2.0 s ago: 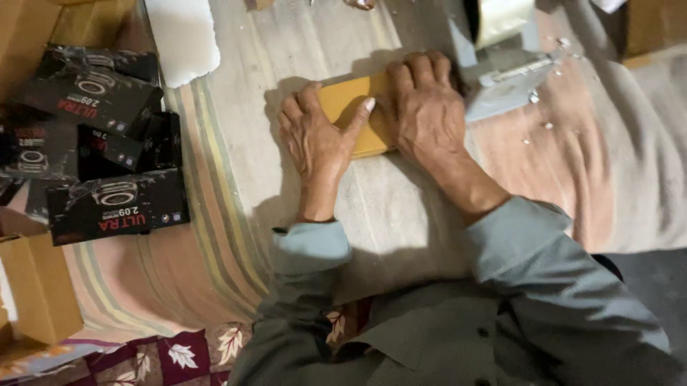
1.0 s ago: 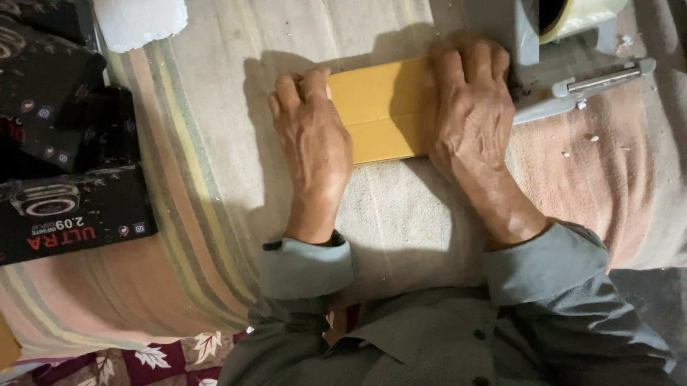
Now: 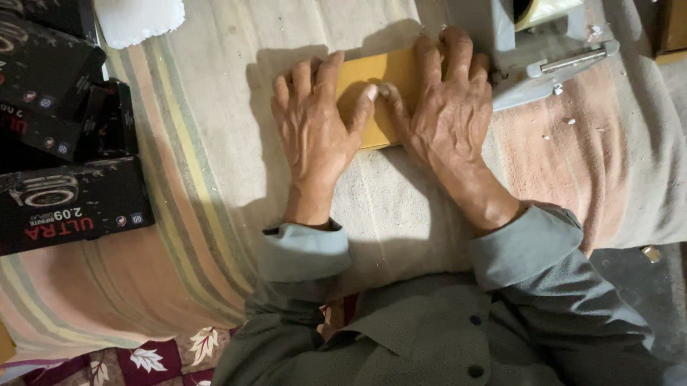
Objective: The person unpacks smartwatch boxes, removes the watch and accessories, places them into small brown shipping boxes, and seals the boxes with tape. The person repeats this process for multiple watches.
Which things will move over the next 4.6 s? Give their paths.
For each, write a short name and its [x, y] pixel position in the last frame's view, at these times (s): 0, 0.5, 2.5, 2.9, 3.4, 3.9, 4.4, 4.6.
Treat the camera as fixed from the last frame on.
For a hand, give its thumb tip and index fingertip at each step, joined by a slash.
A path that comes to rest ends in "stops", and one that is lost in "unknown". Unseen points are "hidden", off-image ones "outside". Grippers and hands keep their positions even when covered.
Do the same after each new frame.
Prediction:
black ULTRA smartwatch box lid: [38, 66] [38, 66] [38, 66] [38, 66] [38, 66] [38, 66] outside outside
left hand: [365, 95]/[333, 59] [340, 83]/[320, 56] [340, 57]/[345, 64] [331, 56]/[337, 63] [262, 54]/[268, 54] [76, 83]/[126, 53] [66, 70]/[107, 63] [58, 63]/[100, 62]
right hand: [390, 79]/[428, 38] [418, 82]/[424, 35] outside [411, 189]/[418, 186] [411, 178]/[418, 176] [411, 172]/[415, 170] [412, 173]/[416, 168] [414, 170]/[417, 165]

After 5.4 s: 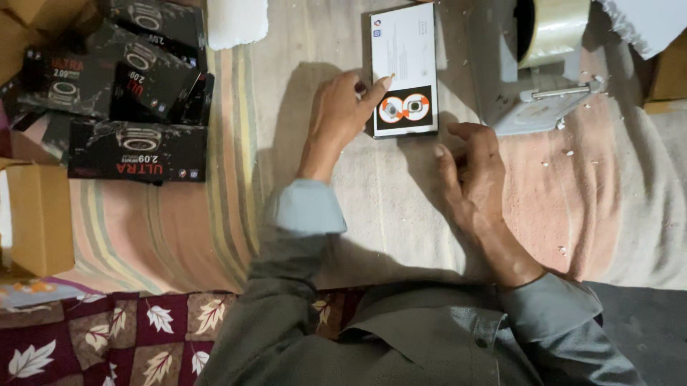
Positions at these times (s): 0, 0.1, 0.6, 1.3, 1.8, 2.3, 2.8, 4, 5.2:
black ULTRA smartwatch box lid: [399, 73] [408, 71] [411, 44] [404, 58] [388, 59] [377, 54] [397, 33] [310, 52] [310, 52]
box base with white plastic tray: [405, 70] [413, 69] [418, 44] [438, 55] [444, 58] [466, 71] [491, 66] [360, 67] [413, 135]
smartwatch body: hidden hidden hidden [423, 116] [391, 107] [405, 110] [405, 110] hidden [499, 121]
long orange watch strap: hidden hidden hidden [422, 48] [417, 53] [434, 97] stops
orange watch strap with buckle: hidden hidden hidden hidden [417, 72] [446, 98] stops
white charging cable: hidden hidden hidden [410, 39] [404, 52] [409, 44] hidden hidden [367, 62]
white folded instruction leaflet: hidden hidden hidden [401, 41] [388, 50] [385, 32] hidden [429, 53] [429, 53]
left hand: [389, 82]/[364, 91] [401, 84]/[378, 91] [397, 73]/[396, 80] [402, 85]/[397, 75] [378, 76]/[372, 72] [368, 69]/[360, 66] [378, 57]/[356, 52] [339, 40]/[345, 31] [407, 108]/[415, 107]
right hand: [441, 148]/[453, 129] [438, 139]/[452, 120] [409, 114]/[459, 85] [459, 98]/[467, 78] [485, 84]/[468, 82] [483, 113]/[508, 85] [511, 124]/[513, 90] [451, 97]/[450, 80] [474, 102]/[487, 101]

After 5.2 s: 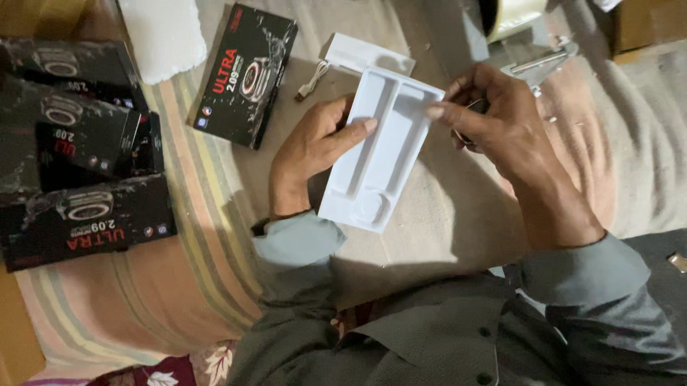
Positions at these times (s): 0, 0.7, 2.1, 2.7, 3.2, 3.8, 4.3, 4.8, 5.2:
box base with white plastic tray: [381, 150] [394, 37] [347, 137] [349, 138] stops
smartwatch body: [468, 120] [459, 125] [439, 120] [448, 126] [438, 130] [440, 135] [435, 125] [430, 128] [430, 130]
left hand: [369, 123]/[375, 117] [330, 164]/[330, 83] [325, 78]/[331, 91] [326, 78]/[335, 90] [330, 82]/[336, 93] [332, 85]/[336, 94] [334, 87]/[337, 97] [334, 83]/[339, 94] [335, 83]/[343, 93]
right hand: [439, 106]/[451, 100] [470, 72]/[463, 91] [463, 111]/[430, 90] [478, 111]/[432, 107] [495, 108]/[442, 103] [500, 109]/[427, 93] [429, 140]/[436, 87] [470, 128]/[423, 87] [469, 117]/[422, 88]

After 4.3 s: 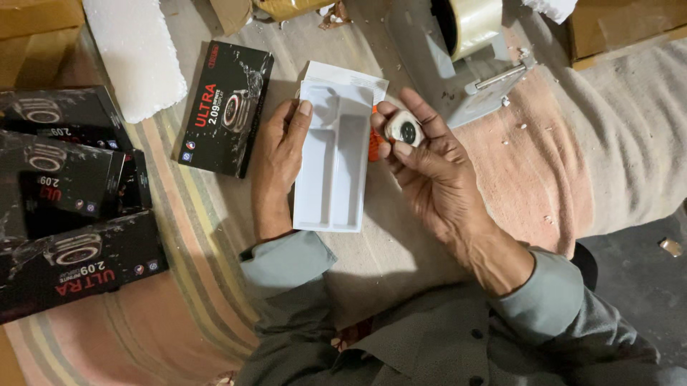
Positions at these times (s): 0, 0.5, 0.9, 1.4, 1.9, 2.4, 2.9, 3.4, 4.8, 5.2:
box base with white plastic tray: [332, 155] [331, 151] [330, 152] [330, 154] [333, 156] [333, 152] [333, 155] [333, 152] [361, 157] [375, 165]
smartwatch body: [405, 130] [399, 134] [400, 135] [396, 134] [389, 144] [387, 115] [393, 144] [380, 147] [373, 102] [364, 107]
left hand: [307, 103]/[312, 111] [306, 99]/[314, 108] [307, 99]/[317, 107] [308, 102]/[315, 113] [309, 103]/[315, 115] [304, 102]/[311, 108] [307, 102]/[315, 110] [306, 102]/[312, 108] [328, 112]/[319, 72] [340, 121]/[344, 89]
right hand: [400, 145]/[402, 94] [434, 131]/[388, 95] [434, 120]/[388, 97] [408, 144]/[393, 102] [382, 136]/[379, 121] [383, 138]/[379, 84] [371, 170]/[377, 129] [375, 141]/[375, 141] [372, 129]/[387, 75] [361, 130]/[371, 73]

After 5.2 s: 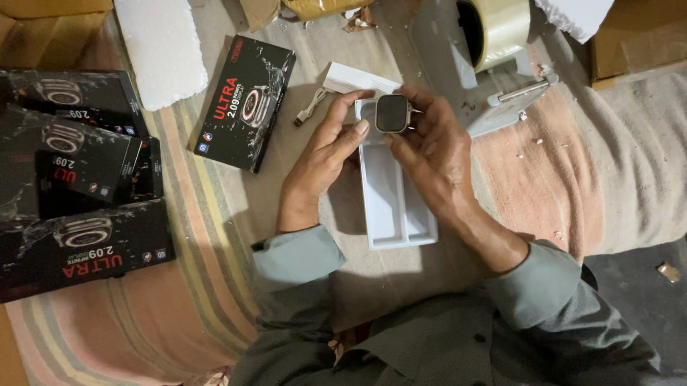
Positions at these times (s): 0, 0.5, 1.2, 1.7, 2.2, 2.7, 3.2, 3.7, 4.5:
box base with white plastic tray: [395, 172] [394, 166] [302, 139] [299, 142] [305, 145] [310, 145] [321, 150] [322, 148] [351, 150]
smartwatch body: [392, 114] [375, 116] [267, 95] [268, 95] [276, 97] [282, 97] [297, 100] [297, 99] [330, 100]
long orange watch strap: hidden hidden [384, 127] [384, 127] [382, 130] [403, 128] [400, 119] [425, 141] [374, 161]
orange watch strap with buckle: hidden hidden [397, 133] [396, 128] [399, 129] [422, 140] [409, 129] [413, 130] [419, 132]
left hand: [366, 125]/[371, 95] [360, 118]/[365, 92] [255, 92]/[258, 71] [247, 95]/[250, 71] [254, 96]/[260, 72] [262, 96]/[266, 74] [277, 97]/[281, 73] [277, 96]/[282, 73] [310, 100]/[313, 70]
right hand: [387, 135]/[402, 81] [389, 139]/[392, 93] [432, 130]/[429, 111] [385, 143]/[411, 123] [386, 143]/[411, 122] [412, 155]/[430, 145] [396, 133]/[417, 120] [440, 138]/[443, 138] [390, 163]/[394, 166]

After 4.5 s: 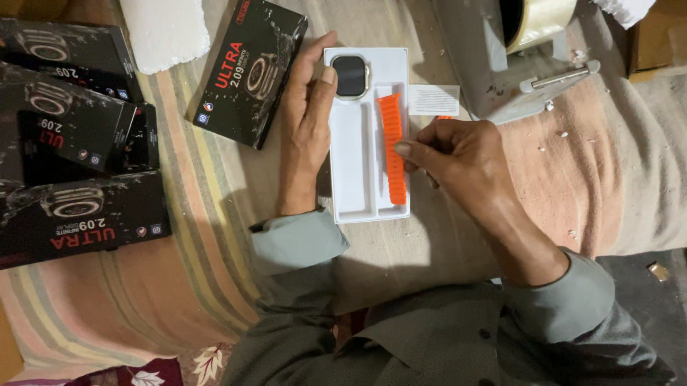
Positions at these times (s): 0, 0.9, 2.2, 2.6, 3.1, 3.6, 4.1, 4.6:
box base with white plastic tray: [367, 134] [339, 133] [346, 137] [367, 128] [235, 116] [293, 122] [383, 114] [369, 122]
smartwatch body: [349, 76] [314, 79] [321, 83] [339, 77] [178, 83] [251, 74] [357, 66] [343, 73]
long orange watch strap: [393, 149] [361, 137] [366, 141] [388, 133] [263, 108] [318, 125] [404, 105] [394, 126]
orange watch strap with buckle: [443, 119] [448, 139] [492, 159] [393, 136] [265, 110] [322, 131] [408, 117] [398, 136]
white charging cable: [356, 68] [356, 68] [356, 68] [356, 68] [356, 68] [346, 75] [430, 119] [368, 146]
left hand: [327, 75]/[332, 40] [291, 76]/[297, 50] [300, 78]/[305, 52] [316, 76]/[322, 53] [166, 91]/[162, 53] [229, 78]/[227, 45] [335, 72]/[335, 43] [322, 72]/[325, 47]
right hand: [408, 151]/[411, 155] [469, 152]/[477, 142] [507, 174]/[512, 163] [405, 135]/[415, 132] [436, 95]/[432, 89] [339, 98]/[332, 84] [422, 135]/[437, 126] [445, 140]/[457, 145]

